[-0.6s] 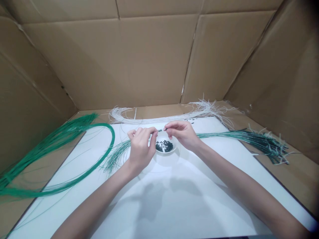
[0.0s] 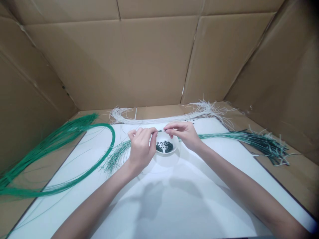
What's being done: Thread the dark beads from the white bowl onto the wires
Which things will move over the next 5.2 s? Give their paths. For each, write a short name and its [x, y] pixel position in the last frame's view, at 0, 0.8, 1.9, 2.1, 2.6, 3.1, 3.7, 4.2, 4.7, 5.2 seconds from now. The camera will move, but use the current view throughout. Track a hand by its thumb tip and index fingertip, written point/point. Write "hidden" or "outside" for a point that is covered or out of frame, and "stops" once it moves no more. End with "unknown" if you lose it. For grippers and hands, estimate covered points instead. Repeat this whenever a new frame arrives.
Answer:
right hand: [167, 133]/[165, 130] [167, 132]/[164, 131] [167, 131]/[164, 129] [168, 129]/[164, 128] [167, 141]/[161, 141] [168, 136]/[162, 135] [170, 128]/[168, 123] [170, 130]/[169, 123] [168, 129]/[166, 124] [169, 129]/[167, 127]

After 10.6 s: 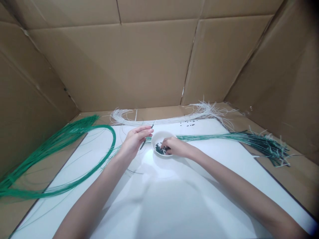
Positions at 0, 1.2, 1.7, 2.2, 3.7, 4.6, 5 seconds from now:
thin green beaded wire: [146, 137] [156, 130] [159, 133] stops
left hand: [153, 131]/[151, 128] [155, 132]/[156, 133] [158, 135]/[158, 136] [157, 135]/[158, 137] [154, 135]/[156, 136] [156, 135]/[157, 137] [156, 136]/[158, 138]
right hand: [168, 152]/[162, 151] [170, 130]/[167, 125] [170, 129]/[168, 126] stops

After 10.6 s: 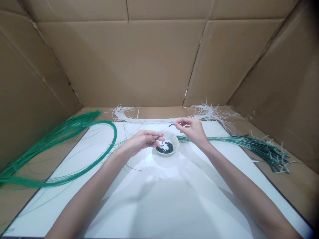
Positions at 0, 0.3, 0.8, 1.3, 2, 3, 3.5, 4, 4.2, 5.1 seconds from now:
right hand: [176, 125]/[175, 127] [177, 125]/[175, 127] [176, 124]/[176, 126] [177, 124]/[177, 126] [178, 123]/[177, 125] [179, 122]/[178, 124] [179, 122]/[178, 124] [180, 122]/[179, 123] [180, 122]/[179, 124] [169, 134]/[167, 136]

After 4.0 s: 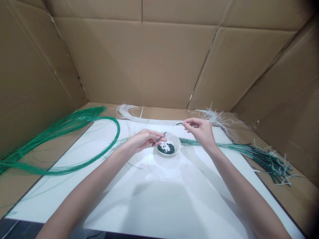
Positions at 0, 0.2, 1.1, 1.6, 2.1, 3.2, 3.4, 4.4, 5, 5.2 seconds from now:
thin green beaded wire: [164, 134] [164, 134] [165, 135] [167, 134] [161, 138] [164, 141] [162, 142] [164, 151] stops
left hand: [158, 142]/[165, 138] [158, 142]/[165, 138] [164, 138]/[165, 140] [167, 138]/[166, 138] [165, 135]/[165, 141] [161, 142]/[161, 144] [161, 144]/[161, 146] [161, 150]/[163, 151] stops
right hand: [185, 124]/[183, 125] [185, 124]/[183, 126] [173, 135]/[171, 137] [173, 134]/[171, 135] [179, 129]/[176, 131] [171, 145]/[168, 133] [169, 146]/[167, 145] [171, 155]/[168, 154] [172, 154]/[167, 155] [173, 154]/[167, 152]

